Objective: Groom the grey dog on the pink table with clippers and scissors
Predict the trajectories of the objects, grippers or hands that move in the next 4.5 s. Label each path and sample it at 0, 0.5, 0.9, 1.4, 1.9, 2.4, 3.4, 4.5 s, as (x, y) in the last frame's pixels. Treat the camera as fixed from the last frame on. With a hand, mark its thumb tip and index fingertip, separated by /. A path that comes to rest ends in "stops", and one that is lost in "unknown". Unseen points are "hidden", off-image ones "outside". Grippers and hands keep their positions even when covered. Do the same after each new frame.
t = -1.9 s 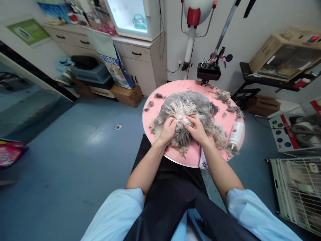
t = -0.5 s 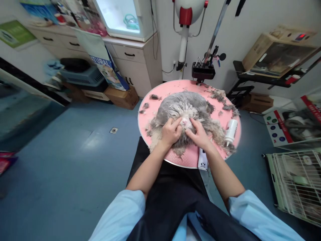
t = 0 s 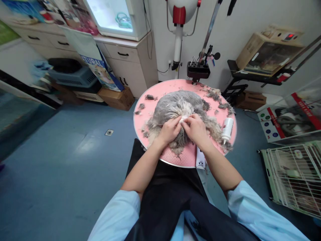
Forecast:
left hand: (179, 123)/(182, 117) (179, 124)/(182, 118) (181, 122)/(184, 115) (184, 117)/(186, 109) (184, 116)/(186, 108) (183, 117)/(188, 109) (174, 120)/(171, 109) (164, 121)/(166, 115)
right hand: (183, 122)/(182, 124) (183, 123)/(184, 127) (184, 121)/(184, 124) (187, 115)/(186, 116) (187, 117)/(186, 118) (187, 113)/(189, 117) (183, 114)/(181, 109) unknown

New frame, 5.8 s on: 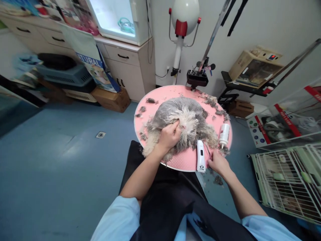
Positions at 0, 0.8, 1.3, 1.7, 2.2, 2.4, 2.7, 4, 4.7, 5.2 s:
steel grooming scissors: (210, 153) (196, 156) (190, 147) (192, 145) (202, 148) (193, 143) (192, 144) (195, 143) (209, 142) (193, 144)
right hand: (211, 160)/(212, 158) (209, 168)/(189, 146) (201, 155)/(179, 145) (200, 153)/(187, 146) (218, 160)/(200, 155) (200, 148)/(188, 149) (197, 151)/(187, 146) (203, 149)/(191, 148) (212, 153)/(197, 144) (198, 149)/(189, 146)

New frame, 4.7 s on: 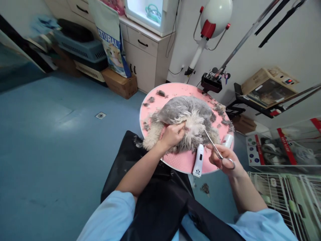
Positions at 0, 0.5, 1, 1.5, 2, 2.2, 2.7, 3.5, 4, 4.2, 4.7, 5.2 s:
steel grooming scissors: (215, 147) (198, 145) (210, 147) (201, 144) (201, 144) (202, 143) (207, 148) (195, 140) (194, 115) (193, 116) (202, 133) (204, 146)
left hand: (182, 129)/(187, 124) (185, 129)/(189, 128) (183, 129)/(189, 125) (183, 129)/(188, 125) (183, 129)/(188, 124) (183, 128)/(188, 124) (183, 128)/(189, 125) (186, 125)/(184, 129) (141, 119)/(141, 121) (159, 118)/(163, 117) (186, 125)/(186, 118) (187, 126)/(189, 118)
right hand: (216, 158)/(201, 147) (202, 151)/(192, 146) (217, 158)/(201, 148) (207, 155)/(194, 146) (206, 154)/(195, 145) (210, 152)/(195, 148) (210, 157)/(197, 148) (208, 151)/(188, 146) (186, 123)/(190, 113) (185, 126)/(190, 116) (196, 137)/(200, 131) (212, 143)/(196, 143)

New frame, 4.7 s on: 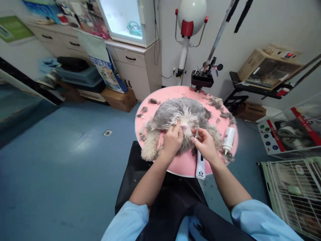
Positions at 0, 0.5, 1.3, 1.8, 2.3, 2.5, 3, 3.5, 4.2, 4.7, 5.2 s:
steel grooming scissors: (197, 134) (197, 148) (195, 147) (200, 150) (197, 150) (194, 147) (193, 149) (191, 152) (193, 156) (193, 150) (190, 149)
left hand: (180, 128)/(179, 121) (181, 129)/(182, 120) (181, 129)/(183, 123) (179, 130)/(183, 123) (181, 130)/(181, 122) (181, 131)/(182, 122) (183, 131)/(186, 124) (182, 133)/(187, 127) (181, 136)/(184, 142) (180, 133)/(183, 125) (181, 133)/(182, 125)
right hand: (190, 139)/(195, 132) (204, 144)/(189, 147) (197, 145)/(189, 145) (203, 155)/(194, 152) (201, 143)/(190, 147) (198, 143)/(189, 145) (192, 152)/(188, 149) (190, 158)/(187, 155) (197, 170)/(191, 164) (203, 156)/(189, 156) (191, 153)/(184, 149)

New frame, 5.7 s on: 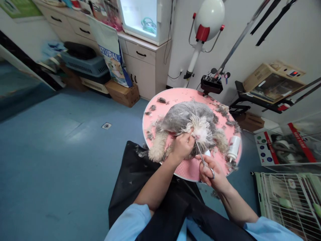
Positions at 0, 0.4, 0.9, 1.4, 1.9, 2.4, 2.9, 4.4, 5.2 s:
steel grooming scissors: (202, 157) (216, 165) (210, 153) (198, 118) (200, 124) (216, 144) (204, 150) (204, 154) (201, 157)
left hand: (190, 136)/(194, 131) (189, 133)/(190, 131) (190, 130)/(191, 134) (117, 128)/(116, 130) (187, 127)/(185, 120) (194, 135)/(194, 126) (194, 137)/(194, 127) (192, 137)/(192, 127) (194, 140)/(192, 130)
right hand: (202, 167)/(196, 160) (227, 173)/(203, 163) (205, 161)/(203, 146) (189, 129)/(193, 118) (191, 136)/(194, 126) (214, 151)/(207, 143) (210, 161)/(198, 155) (212, 167)/(200, 163) (197, 169)/(194, 161)

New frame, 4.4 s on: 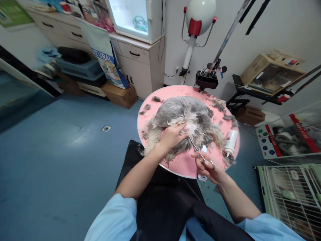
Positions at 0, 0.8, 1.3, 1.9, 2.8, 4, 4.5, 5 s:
steel grooming scissors: (198, 151) (195, 154) (197, 154) (194, 152) (195, 148) (193, 147) (193, 147) (190, 113)
left hand: (187, 134)/(186, 124) (189, 137)/(187, 127) (187, 135)/(187, 126) (188, 137)/(187, 127) (186, 136)/(186, 127) (186, 135)/(184, 125) (184, 130)/(184, 132) (143, 123)/(145, 129)
right hand: (205, 163)/(194, 159) (192, 166)/(189, 158) (200, 166)/(192, 160) (193, 165)/(189, 158) (201, 155)/(190, 150) (197, 154)/(187, 149) (202, 156)/(185, 150) (183, 123)/(184, 114)

